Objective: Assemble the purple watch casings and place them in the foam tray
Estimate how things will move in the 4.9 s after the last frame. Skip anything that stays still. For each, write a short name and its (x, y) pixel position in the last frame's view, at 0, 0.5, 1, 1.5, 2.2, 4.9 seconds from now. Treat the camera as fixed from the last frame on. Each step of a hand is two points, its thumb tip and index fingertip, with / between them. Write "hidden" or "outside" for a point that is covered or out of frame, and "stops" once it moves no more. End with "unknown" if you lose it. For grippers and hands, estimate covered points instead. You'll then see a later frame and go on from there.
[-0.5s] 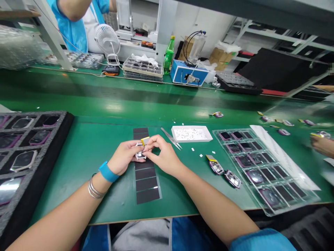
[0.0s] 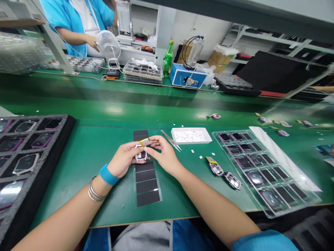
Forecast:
purple watch casing with yellow-taped battery: (141, 153) (143, 153) (142, 148) (145, 150) (140, 143) hidden
purple watch casing with yellow-taped battery: (216, 116) (216, 116) (216, 116) (216, 116) (216, 116) (179, 117)
left hand: (147, 148)/(148, 145) (149, 153)/(151, 146) (143, 145)/(148, 139) (148, 150)/(151, 142) (140, 143)/(141, 132) unknown
right hand: (145, 149)/(149, 140) (148, 146)/(147, 146) (146, 152)/(141, 152) (145, 157)/(147, 139) (155, 137)/(154, 135) (179, 124)/(179, 110)

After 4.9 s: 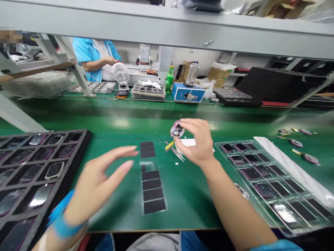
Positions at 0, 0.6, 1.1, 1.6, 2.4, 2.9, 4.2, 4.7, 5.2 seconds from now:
purple watch casing with yellow-taped battery: (177, 130) (149, 154) (151, 156) (150, 156) (150, 155) (151, 156) (150, 159) (150, 163) (150, 166)
right hand: (179, 136)/(177, 125) (158, 160)/(154, 154) (153, 160)/(153, 160) (153, 161)/(154, 161) (158, 155)/(157, 155) (157, 158)/(156, 159) (150, 162)/(150, 149) unknown

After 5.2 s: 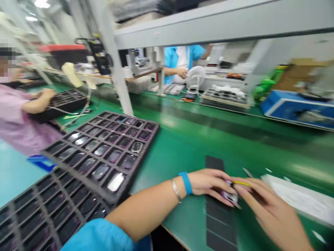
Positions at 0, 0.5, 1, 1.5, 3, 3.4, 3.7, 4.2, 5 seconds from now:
purple watch casing with yellow-taped battery: (231, 193) (230, 189) (222, 181) (207, 166) (221, 182) (220, 183) (222, 183) (223, 183) (222, 175)
left hand: (236, 193)/(234, 183) (240, 194)/(237, 186) (227, 179)/(227, 177) (211, 163)/(211, 163) (235, 182)/(228, 178) (233, 181)/(227, 177) (235, 183)/(229, 178) (235, 188)/(231, 180) (227, 176)/(230, 168)
right hand: (234, 187)/(229, 182) (236, 183)/(229, 175) (229, 174)/(230, 165) (213, 185)/(211, 184) (227, 185)/(234, 181) (225, 185)/(229, 185) (227, 183)/(233, 171) (232, 180)/(231, 179) (230, 182)/(224, 176)

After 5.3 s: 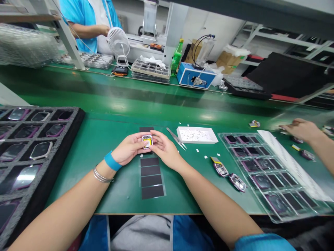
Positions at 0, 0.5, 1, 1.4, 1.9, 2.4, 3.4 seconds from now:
purple watch casing with yellow-taped battery: (147, 142) (148, 141) (150, 141) (149, 143) (130, 128) (129, 126) outside
left hand: (151, 141)/(153, 134) (152, 139)/(155, 134) (152, 140)/(156, 132) (154, 142)/(156, 134) (134, 127)/(133, 121) (129, 126)/(129, 117) outside
right hand: (150, 146)/(149, 132) (150, 145)/(148, 133) (151, 144)/(149, 132) (151, 145)/(148, 133) (143, 154)/(144, 150) (163, 133)/(165, 126) (149, 146)/(150, 143)

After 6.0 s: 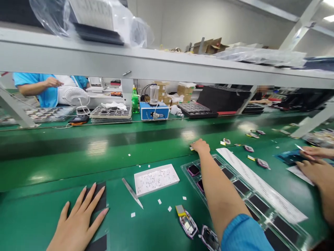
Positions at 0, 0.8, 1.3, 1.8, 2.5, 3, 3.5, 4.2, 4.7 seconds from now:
purple watch casing with yellow-taped battery: (194, 146) (80, 228) (73, 229) (76, 235) (72, 235) (72, 239) (74, 234) (64, 240) (59, 235)
left hand: (105, 210)/(104, 187) (66, 225)/(85, 194) (69, 238)/(88, 204) outside/(85, 211) (73, 246)/(85, 209) outside/(84, 210) (73, 248)/(86, 207) (63, 244)/(76, 211) (56, 245)/(70, 211)
right hand: (192, 143)/(200, 142) (78, 236)/(84, 209) (83, 235)/(85, 220) (93, 227)/(89, 229) (86, 232)/(81, 233) (81, 238)/(77, 243) (81, 240)/(82, 242) (137, 180)/(140, 179) (93, 230)/(87, 224)

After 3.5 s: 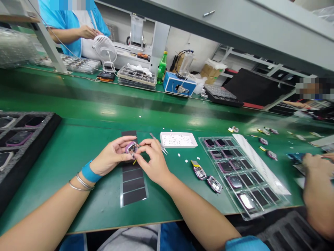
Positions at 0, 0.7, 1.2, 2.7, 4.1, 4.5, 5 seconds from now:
left hand: (134, 156)/(136, 138) (129, 151)/(130, 137) (126, 150)/(127, 137) (135, 149)/(134, 146) (131, 146)/(130, 144) (137, 150)/(136, 148) (137, 151)/(135, 149)
right hand: (135, 155)/(136, 156) (172, 131)/(174, 132) (135, 156)/(130, 152) (140, 149)/(137, 143) (140, 151)/(139, 153) (135, 154)/(141, 151) (133, 157)/(139, 151)

